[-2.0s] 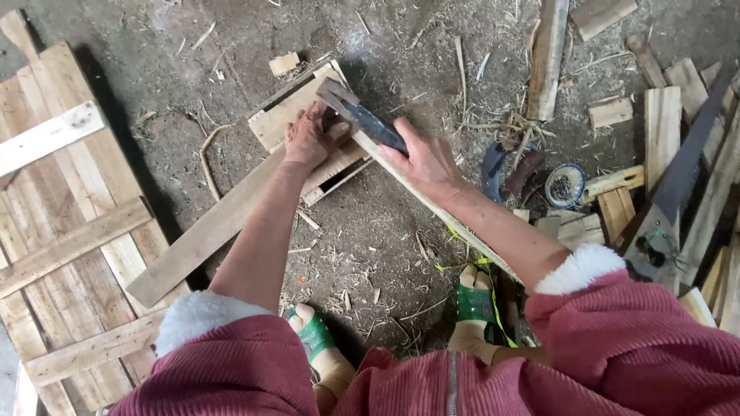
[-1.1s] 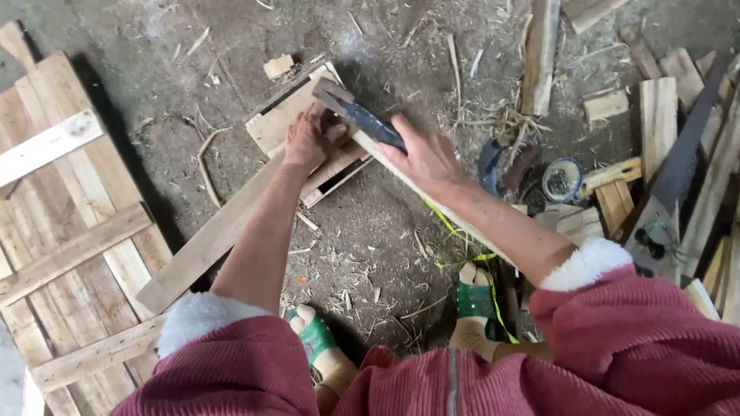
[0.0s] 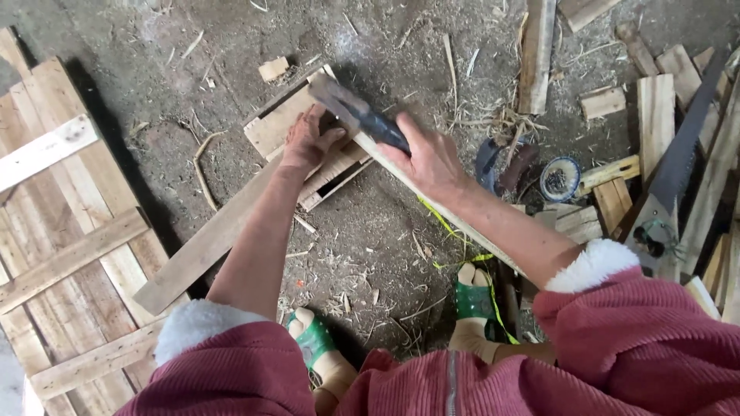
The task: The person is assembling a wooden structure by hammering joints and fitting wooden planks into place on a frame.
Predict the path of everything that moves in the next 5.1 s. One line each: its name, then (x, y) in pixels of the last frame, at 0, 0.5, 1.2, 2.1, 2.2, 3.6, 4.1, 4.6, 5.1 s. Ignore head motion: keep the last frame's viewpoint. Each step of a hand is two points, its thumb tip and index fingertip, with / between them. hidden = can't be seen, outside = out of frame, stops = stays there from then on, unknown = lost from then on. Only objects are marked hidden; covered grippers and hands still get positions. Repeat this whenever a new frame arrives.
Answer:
claw hammer with dark handle: (372, 122) (438, 117) (453, 168) stops
wide brownish wooden plank: (225, 225) (224, 223) (224, 221) (229, 213) (226, 213) (225, 199) (222, 200) (218, 202) (212, 193)
long pale wooden plank: (445, 213) (445, 213) (434, 234) (418, 235) (417, 234) (413, 223) stops
left hand: (347, 133)/(332, 111) (341, 133)/(333, 98) (348, 130)/(346, 94) (347, 124)/(344, 95) (346, 125)/(342, 94) (338, 108)/(323, 78) (337, 110)/(324, 79) (340, 113)/(327, 77) (340, 110)/(330, 76)
right hand: (377, 139)/(391, 125) (432, 131)/(443, 123) (401, 188)/(393, 204) (383, 203)/(388, 197) (386, 212)/(390, 196) (386, 198)/(388, 183) (410, 162)/(411, 150) (390, 184)/(395, 158) (384, 194)/(379, 168)

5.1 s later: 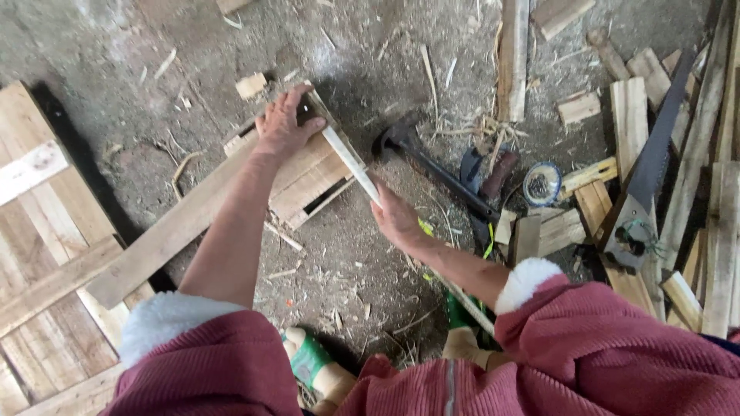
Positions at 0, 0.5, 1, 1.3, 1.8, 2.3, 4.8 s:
claw hammer with dark handle: (430, 168) (430, 168) (417, 155) (354, 121) (345, 119) (342, 118) (362, 114)
left hand: (325, 120)/(313, 87) (324, 125)/(313, 91) (325, 127)/(311, 92) (326, 129)/(307, 100) (329, 126)/(304, 106) (333, 125)/(307, 118) (335, 123)/(314, 107)
right hand: (373, 200)/(366, 176) (396, 164)/(392, 151) (413, 167)/(423, 157) (357, 137)/(365, 127) (355, 132)/(364, 123) (351, 138)/(359, 124) (356, 120)/(360, 102)

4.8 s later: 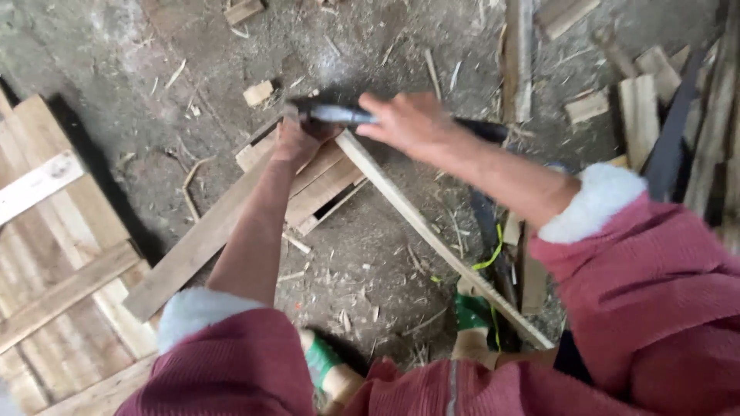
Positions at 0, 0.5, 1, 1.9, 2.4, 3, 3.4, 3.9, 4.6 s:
claw hammer with dark handle: (370, 118) (373, 118) (366, 121) (437, 168) (437, 168) (437, 168) (437, 168) (425, 161) (363, 135)
left hand: (344, 127)/(323, 112) (346, 132)/(322, 115) (344, 132)/(321, 117) (339, 140)/(320, 107) (334, 135)/(322, 105) (331, 138)/(321, 103) (331, 138)/(322, 106) (332, 140)/(322, 109) (294, 127)/(310, 120)
right hand: (365, 124)/(368, 106) (374, 136)/(381, 124) (368, 130)/(378, 122) (402, 177)/(401, 165) (381, 207)/(379, 195) (379, 205)/(380, 189) (371, 203)/(377, 186) (423, 167)/(430, 154) (365, 145)/(371, 133)

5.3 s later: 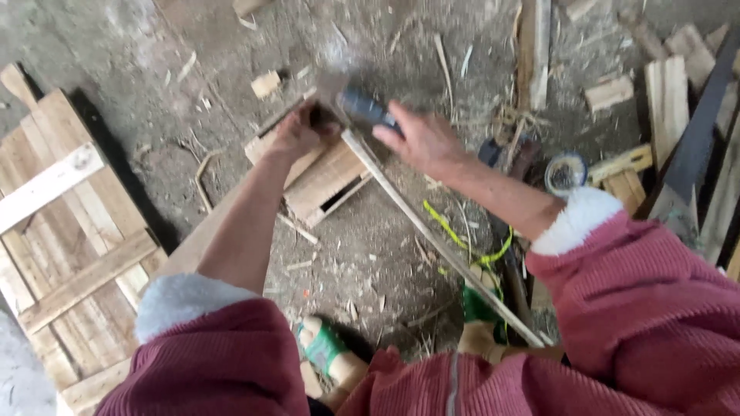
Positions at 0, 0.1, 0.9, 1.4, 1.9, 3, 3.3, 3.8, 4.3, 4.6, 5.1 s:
claw hammer with dark handle: (379, 113) (394, 112) (429, 172) (429, 172) (429, 172) (425, 167) (438, 152) (385, 121) (371, 118) (371, 122) (376, 117)
wide brownish wooden plank: (220, 216) (224, 221) (230, 218) (212, 199) (235, 219) (229, 224) (227, 223) (225, 227) stops
long pale wooden plank: (428, 231) (428, 231) (421, 232) (416, 213) (427, 241) (410, 244) stops
left hand: (342, 136)/(328, 113) (342, 134)/(329, 101) (340, 151)/(313, 93) (314, 139)/(280, 82) (347, 167)/(324, 113) (345, 148)/(307, 124) (355, 146)/(314, 123) (360, 150)/(317, 131) (368, 150)/(306, 135) (363, 149)/(297, 135) (352, 148)/(296, 128)
right hand: (377, 134)/(389, 118) (389, 126)/(401, 109) (378, 208)/(382, 194) (385, 209)/(388, 177) (393, 225)/(395, 209) (420, 179)/(428, 163) (423, 156)/(427, 145) (383, 114)/(340, 95) (380, 109)/(322, 106) (376, 104)/(323, 110) (388, 110)/(334, 116)

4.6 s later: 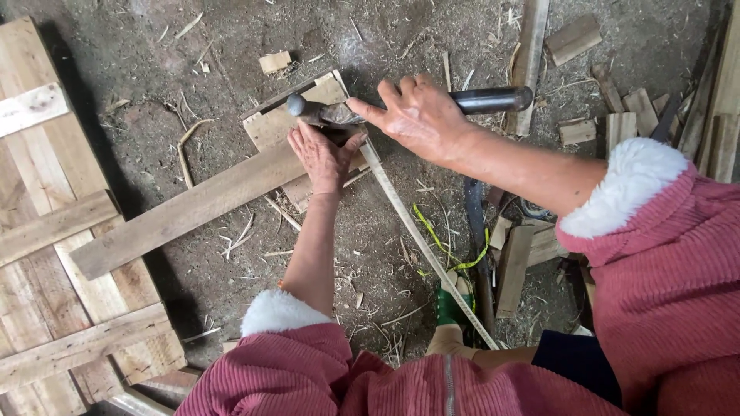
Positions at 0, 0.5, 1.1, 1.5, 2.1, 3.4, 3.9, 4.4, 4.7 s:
claw hammer with dark handle: (399, 110) (402, 107) (411, 99) (414, 100) (422, 117) (459, 141) (457, 150) stops
wide brownish wooden plank: (214, 199) (219, 197) (217, 201) (222, 198) (225, 195) (228, 191) (212, 171) (240, 196) (246, 199)
long pale wooden plank: (417, 235) (417, 235) (417, 235) (417, 235) (417, 235) (417, 235) (428, 223) (430, 226) (437, 233)
left hand: (373, 138)/(308, 112) (366, 134)/(313, 104) (374, 145)/(317, 117) (369, 140)/(336, 121) (367, 147)/(330, 117) (362, 173)/(341, 130) (329, 116)/(318, 93) (364, 144)/(349, 95) (373, 155)/(349, 105)
right hand: (405, 94)/(353, 89) (414, 103)/(360, 98) (412, 89)/(402, 93) (423, 87)/(420, 90) (432, 120)/(430, 111) (446, 150)/(456, 122) (387, 193)/(382, 188) (378, 188)/(378, 195) (377, 186)/(376, 184)

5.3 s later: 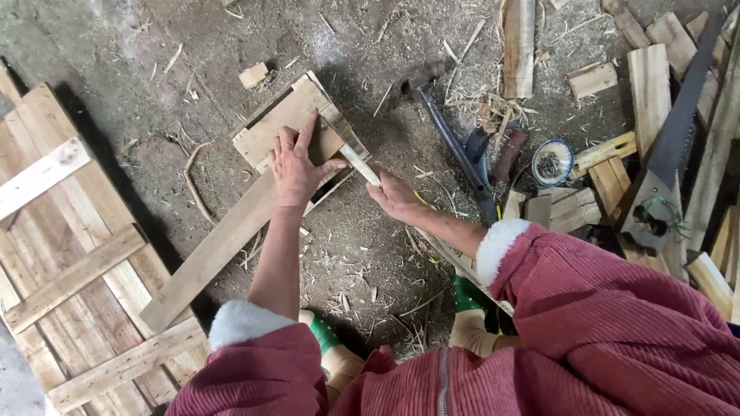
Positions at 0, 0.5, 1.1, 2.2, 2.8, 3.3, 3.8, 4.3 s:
left hand: (349, 167)/(317, 112) (358, 168)/(326, 112) (349, 171)/(314, 114) (340, 140)/(317, 109) (336, 137)/(320, 114) stops
right hand: (368, 184)/(368, 174) (368, 185)/(368, 171) (367, 185)/(367, 174) (367, 185)/(366, 172) (369, 185)/(366, 172) (370, 188)/(366, 172) (367, 189)/(365, 173) (373, 171)/(374, 158)

